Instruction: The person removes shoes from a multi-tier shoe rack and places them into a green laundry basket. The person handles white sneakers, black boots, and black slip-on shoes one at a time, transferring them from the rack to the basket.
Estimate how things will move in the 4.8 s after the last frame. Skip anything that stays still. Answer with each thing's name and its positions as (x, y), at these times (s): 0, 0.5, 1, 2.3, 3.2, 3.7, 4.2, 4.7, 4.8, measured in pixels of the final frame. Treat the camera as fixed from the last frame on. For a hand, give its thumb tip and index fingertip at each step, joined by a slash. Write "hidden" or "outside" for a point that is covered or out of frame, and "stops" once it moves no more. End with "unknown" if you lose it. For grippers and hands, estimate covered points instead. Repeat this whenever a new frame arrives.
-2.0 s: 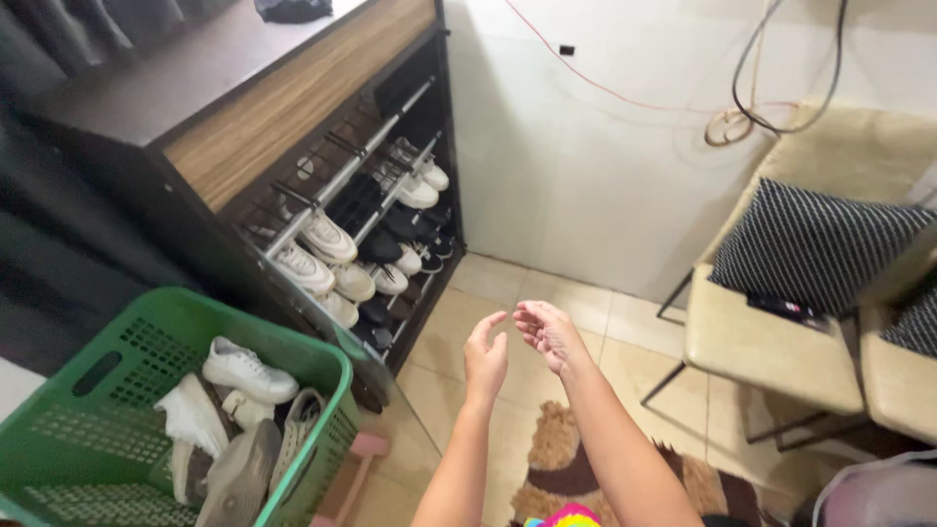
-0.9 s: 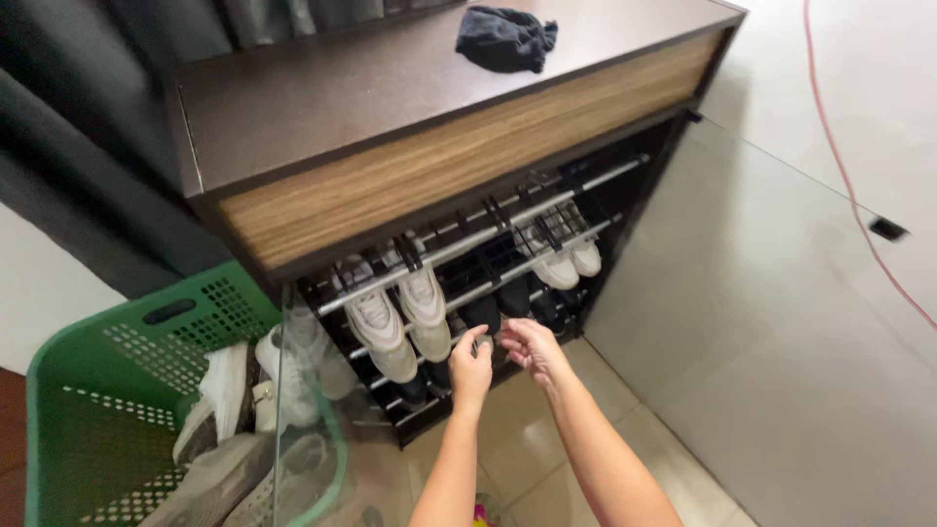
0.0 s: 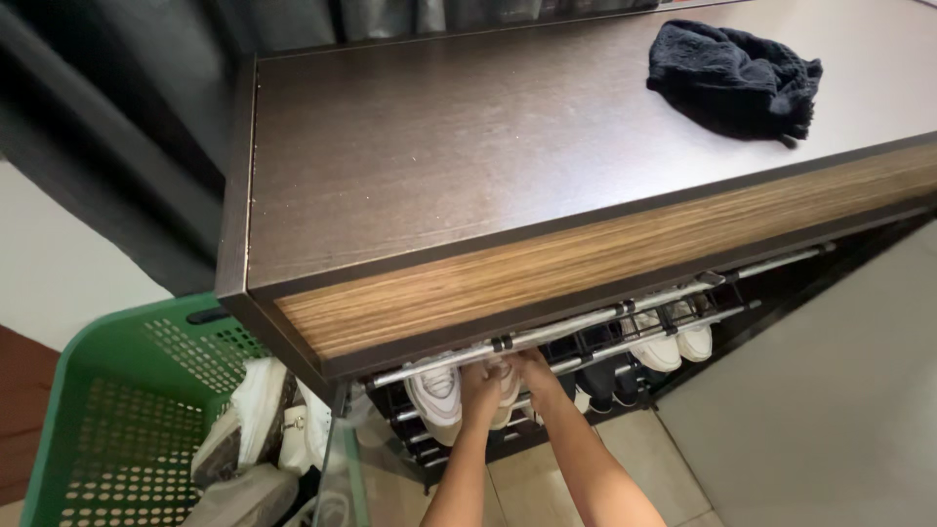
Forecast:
white sneaker with yellow heel: (502, 381) (518, 387) (579, 445) outside outside outside outside (92, 519) (112, 482)
left hand: (499, 365)/(489, 346) (526, 391)/(501, 367) (610, 492)/(566, 451) outside unknown
right hand: (506, 356)/(508, 346) (524, 376)/(527, 362) (599, 472)/(602, 449) outside outside outside outside outside outside

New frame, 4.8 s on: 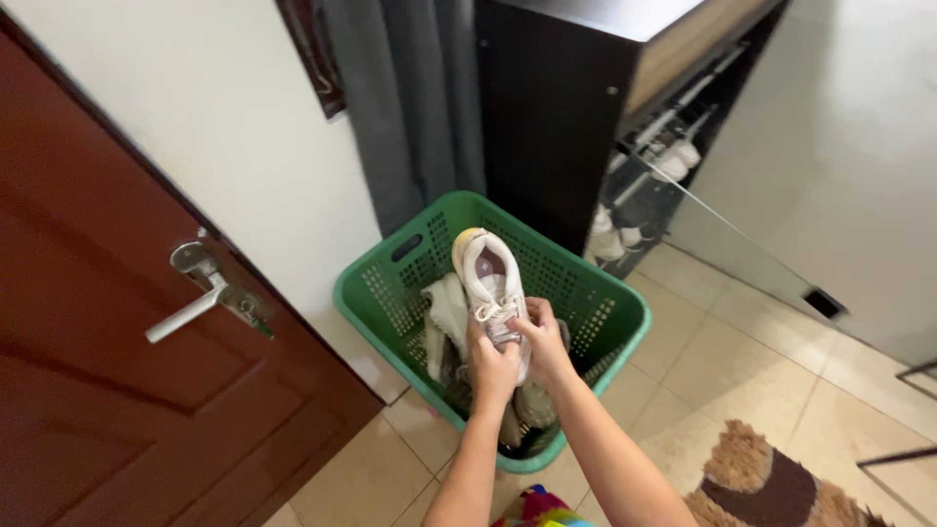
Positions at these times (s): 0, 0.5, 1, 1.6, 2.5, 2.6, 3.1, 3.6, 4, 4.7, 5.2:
white sneaker with yellow heel: (492, 293) (429, 321) (435, 335) stops
left hand: (512, 339)/(478, 309) (442, 327)/(413, 318) (456, 313)/(431, 295) (548, 338)/(539, 316) (928, 492)/(936, 456) outside outside (936, 259)/outside (868, 207)/(867, 191) (722, 168)/(714, 160) (635, 172)/(616, 173)
right hand: (511, 324)/(519, 302) (439, 322)/(455, 312) (464, 302)/(466, 298) (571, 321)/(562, 314) outside/(915, 439) outside outside (936, 249)/(917, 247) (865, 189)/(849, 190) (731, 155)/(716, 159) (649, 169)/(638, 171)

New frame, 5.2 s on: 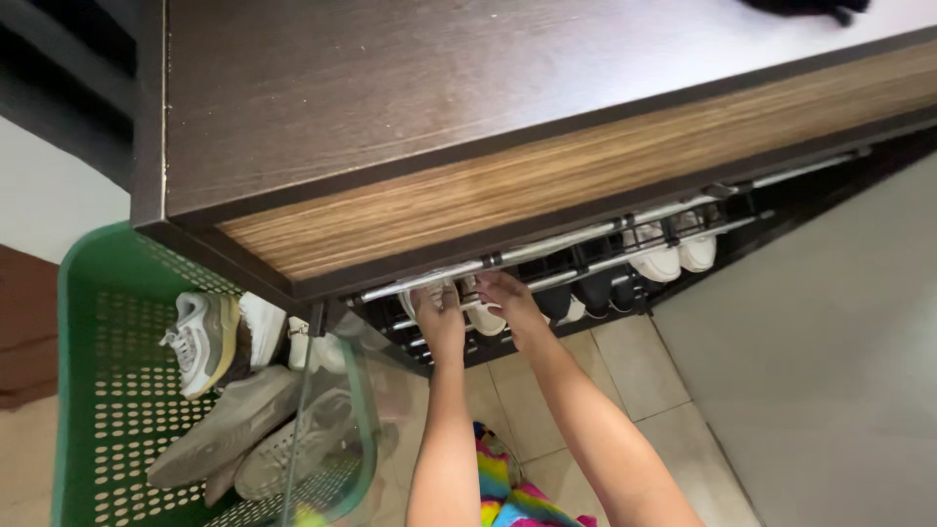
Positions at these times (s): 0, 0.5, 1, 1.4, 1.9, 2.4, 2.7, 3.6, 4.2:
white sneaker with yellow heel: (425, 297) (450, 323) (462, 317) (501, 327) (589, 392) (661, 502) outside outside outside
left hand: (448, 286)/(429, 273) (453, 286)/(437, 279) (458, 295)/(428, 283) (504, 347)/(483, 336) (590, 476)/(567, 430) outside outside outside outside
right hand: (487, 287)/(481, 278) (454, 288)/(454, 276) (468, 292)/(465, 283) (510, 356)/(513, 337) (606, 475)/(613, 452) outside outside outside outside

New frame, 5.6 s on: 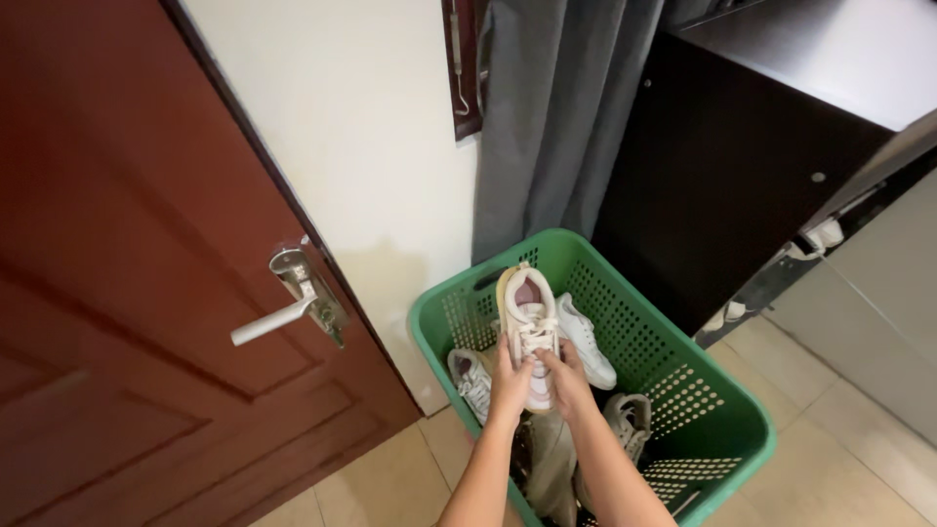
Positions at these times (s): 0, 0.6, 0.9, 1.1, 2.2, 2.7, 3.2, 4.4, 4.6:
white sneaker with yellow heel: (530, 328) (522, 358) (517, 356) (523, 341) stops
left hand: (531, 359)/(506, 333) (537, 355)/(518, 329) (548, 356)/(535, 333) (568, 365)/(558, 342) outside outside outside outside outside
right hand: (540, 350)/(543, 338) (550, 336)/(554, 329) (566, 337)/(568, 329) (588, 344)/(586, 333) outside outside outside outside outside

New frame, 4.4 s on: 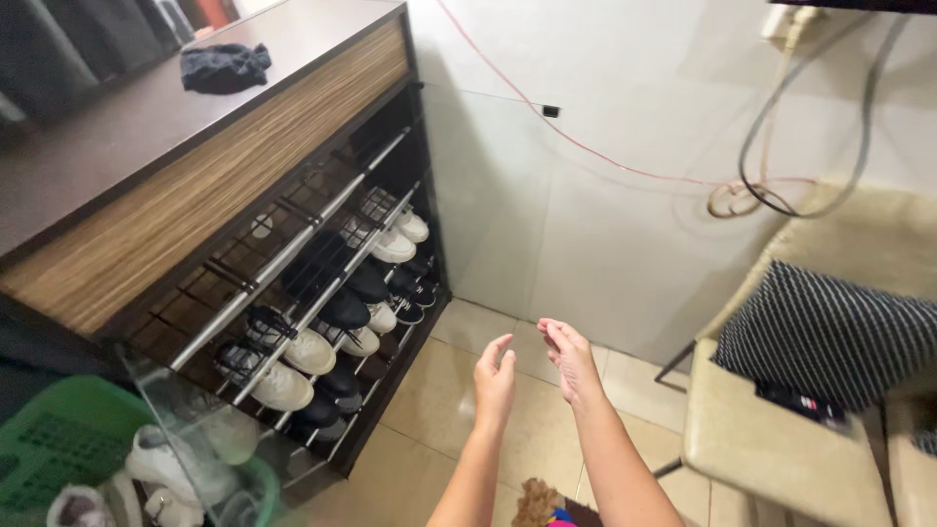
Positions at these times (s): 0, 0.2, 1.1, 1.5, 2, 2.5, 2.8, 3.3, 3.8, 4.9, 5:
white low-top sneaker: (404, 221) (404, 221) (404, 221) (404, 221) (404, 221) (425, 237) (429, 245) (434, 236) (450, 232) (494, 270) (492, 279)
left hand: (512, 352)/(511, 335) (505, 321)/(504, 308) (451, 240)/(449, 234) (432, 233)/(430, 229) (424, 229)/(420, 227) (428, 236)/(420, 238) (429, 240)/(432, 246) (438, 241)/(428, 234) (448, 242)/(438, 237) (502, 280)/(472, 269) (500, 290)/(474, 274)
right hand: (552, 327)/(543, 322) (544, 299)/(535, 298) (475, 222)/(469, 225) (449, 213)/(445, 216) (430, 224)/(429, 225) (426, 232)/(429, 236) (430, 237)/(433, 240) (441, 232)/(443, 234) (462, 227)/(464, 229) (518, 269)/(522, 272) (517, 280)/(520, 280)

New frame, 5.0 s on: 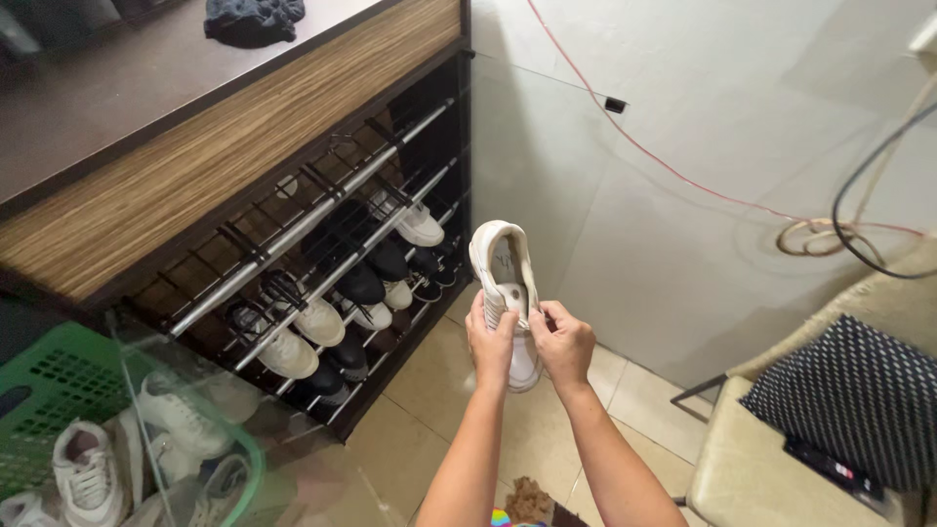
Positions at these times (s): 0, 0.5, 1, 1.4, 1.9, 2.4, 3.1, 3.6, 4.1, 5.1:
white low-top sneaker: (505, 300) (524, 359) (539, 471) outside outside outside (73, 521) (147, 472) (159, 453) (159, 453)
left hand: (513, 313)/(485, 289) (518, 396)/(493, 355) outside/(492, 502) outside outside outside outside outside (21, 516)/(17, 489) outside
right hand: (534, 309)/(538, 308) (546, 403)/(570, 368) outside/(576, 514) outside outside outside outside (70, 475)/(120, 444) (82, 488)/(116, 470) outside

